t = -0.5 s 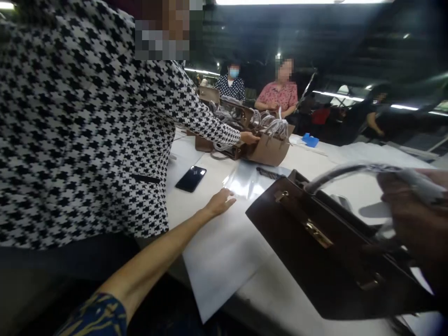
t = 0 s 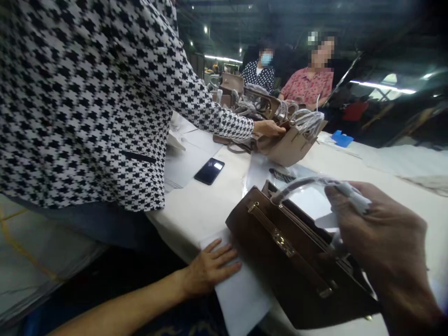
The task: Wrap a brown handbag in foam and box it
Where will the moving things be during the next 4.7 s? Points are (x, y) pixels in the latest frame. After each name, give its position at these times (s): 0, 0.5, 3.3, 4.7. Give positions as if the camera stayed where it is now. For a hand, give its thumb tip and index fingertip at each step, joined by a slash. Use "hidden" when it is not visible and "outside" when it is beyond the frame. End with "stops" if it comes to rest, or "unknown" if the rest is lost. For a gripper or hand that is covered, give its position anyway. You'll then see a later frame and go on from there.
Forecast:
brown handbag: (294, 257) hidden (281, 240) (281, 240)
white foam sheet: (242, 294) (262, 283) (313, 170) (307, 213)
left hand: (228, 273)/(242, 267) (249, 282)/(251, 267) (342, 172)/(328, 140) (318, 232)/(301, 200)

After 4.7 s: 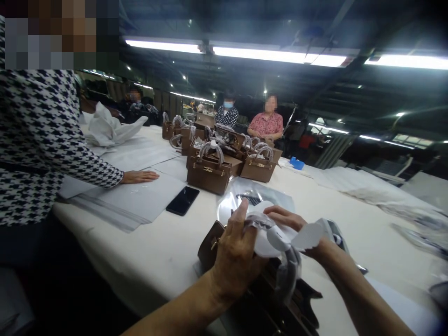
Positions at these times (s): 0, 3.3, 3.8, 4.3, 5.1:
brown handbag: (262, 289) hidden hidden (250, 244) (250, 233)
white foam sheet: (270, 233) hidden (301, 260) (255, 212) (265, 192)

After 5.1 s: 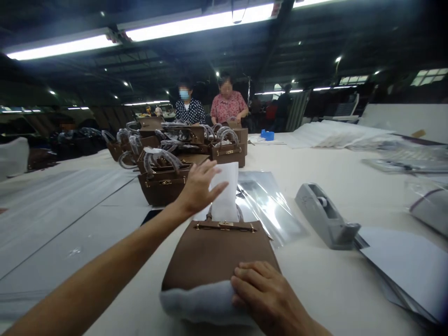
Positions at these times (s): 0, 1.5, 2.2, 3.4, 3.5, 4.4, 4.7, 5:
brown handbag: (221, 259) (223, 261) (225, 268) (216, 258) (215, 258) (216, 263) (218, 265) (220, 266)
white foam sheet: (223, 196) (230, 253) (228, 261) (222, 253) (221, 253) (221, 256) (224, 256) (226, 256)
piece of clear tape: hidden hidden hidden (354, 239) (350, 237) (254, 306) (258, 323) (260, 320)
left hand: (228, 186)/(222, 174) (247, 295)/(258, 285) (233, 306)/(246, 298) unknown
right hand: (236, 295)/(232, 284) (265, 283)/(265, 281) (272, 326)/(256, 307) (356, 238)/(361, 242) (352, 243)/(359, 248) (249, 300)/(259, 311) (255, 323)/(272, 311) outside/(283, 324)

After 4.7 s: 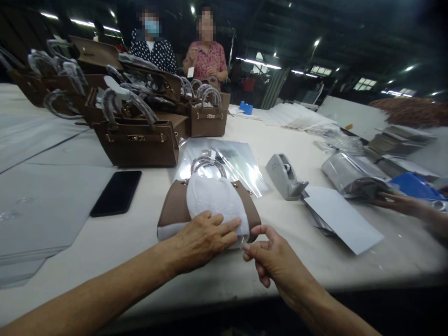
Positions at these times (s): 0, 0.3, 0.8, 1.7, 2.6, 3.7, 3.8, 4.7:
brown handbag: (209, 211) (210, 211) (211, 211) (219, 219) (216, 216) (210, 224) (210, 222) (210, 215)
white foam sheet: (214, 203) (215, 203) (215, 204) (220, 211) (208, 206) (205, 214) (203, 212) (206, 211)
left hand: (225, 241)/(229, 240) (227, 240)/(230, 238) (229, 243)/(235, 239) (202, 259)/(213, 254) (193, 200)/(192, 201) (175, 237)/(171, 233) (176, 236)/(171, 233) (173, 244)/(178, 225)
right hand: (244, 241)/(252, 235) (261, 254)/(262, 238) (248, 254)/(242, 244) (210, 227)/(211, 192) (214, 213)/(208, 190) (201, 232)/(183, 221) (203, 235)/(180, 226) (193, 255)/(172, 250)

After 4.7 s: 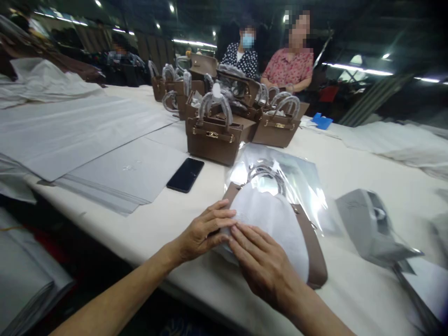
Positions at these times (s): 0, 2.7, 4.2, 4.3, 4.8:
white foam sheet: (270, 227) (261, 229) (263, 236) (265, 236) (270, 226)
left hand: (228, 242)/(238, 227) (224, 237)/(229, 216) (231, 254)/(235, 240) (231, 254)/(236, 238) (227, 244)/(237, 233)
right hand: (245, 264)/(228, 248) (320, 266)/(302, 257) (244, 294)/(241, 287) (270, 303)/(267, 287) (232, 262)/(227, 241)

